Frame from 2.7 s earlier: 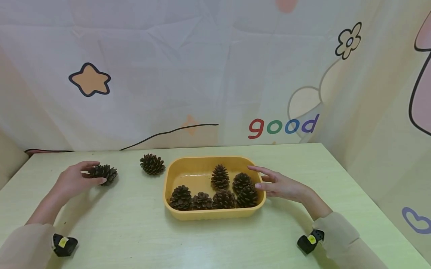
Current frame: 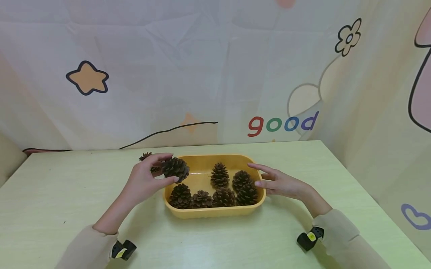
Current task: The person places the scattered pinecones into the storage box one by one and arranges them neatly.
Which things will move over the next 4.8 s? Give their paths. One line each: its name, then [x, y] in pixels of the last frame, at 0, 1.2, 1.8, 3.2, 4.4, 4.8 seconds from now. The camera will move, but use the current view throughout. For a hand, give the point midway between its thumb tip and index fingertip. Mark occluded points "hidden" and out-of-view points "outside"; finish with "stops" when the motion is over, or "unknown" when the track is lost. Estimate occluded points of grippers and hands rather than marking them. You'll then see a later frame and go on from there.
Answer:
dark brown pinecone: [176, 170] [198, 176] [203, 179] [209, 182] stops
left hand: [181, 165] [205, 170] [209, 172] [211, 173] [175, 162] [162, 158]

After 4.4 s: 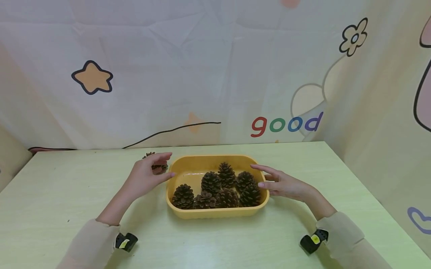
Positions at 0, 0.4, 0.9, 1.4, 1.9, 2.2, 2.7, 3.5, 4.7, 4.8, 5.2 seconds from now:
dark brown pinecone: [156, 164] [156, 164] [156, 164] [155, 163] [155, 163] [154, 163] [153, 161] [157, 159] [185, 167] [186, 168] [187, 171]
left hand: [178, 162] [165, 157] [159, 153] [161, 154] [160, 156] [160, 157] [159, 155] [163, 153] [189, 161] [190, 162] [193, 165]

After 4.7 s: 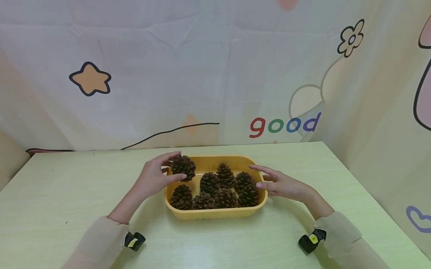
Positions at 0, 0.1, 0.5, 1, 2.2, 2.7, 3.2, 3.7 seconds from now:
dark brown pinecone: [183, 168] [184, 169] [186, 172] [190, 174] [191, 178] [189, 179] stops
left hand: [188, 162] [189, 163] [191, 166] [196, 168] [197, 173] [196, 171] [187, 171] unknown

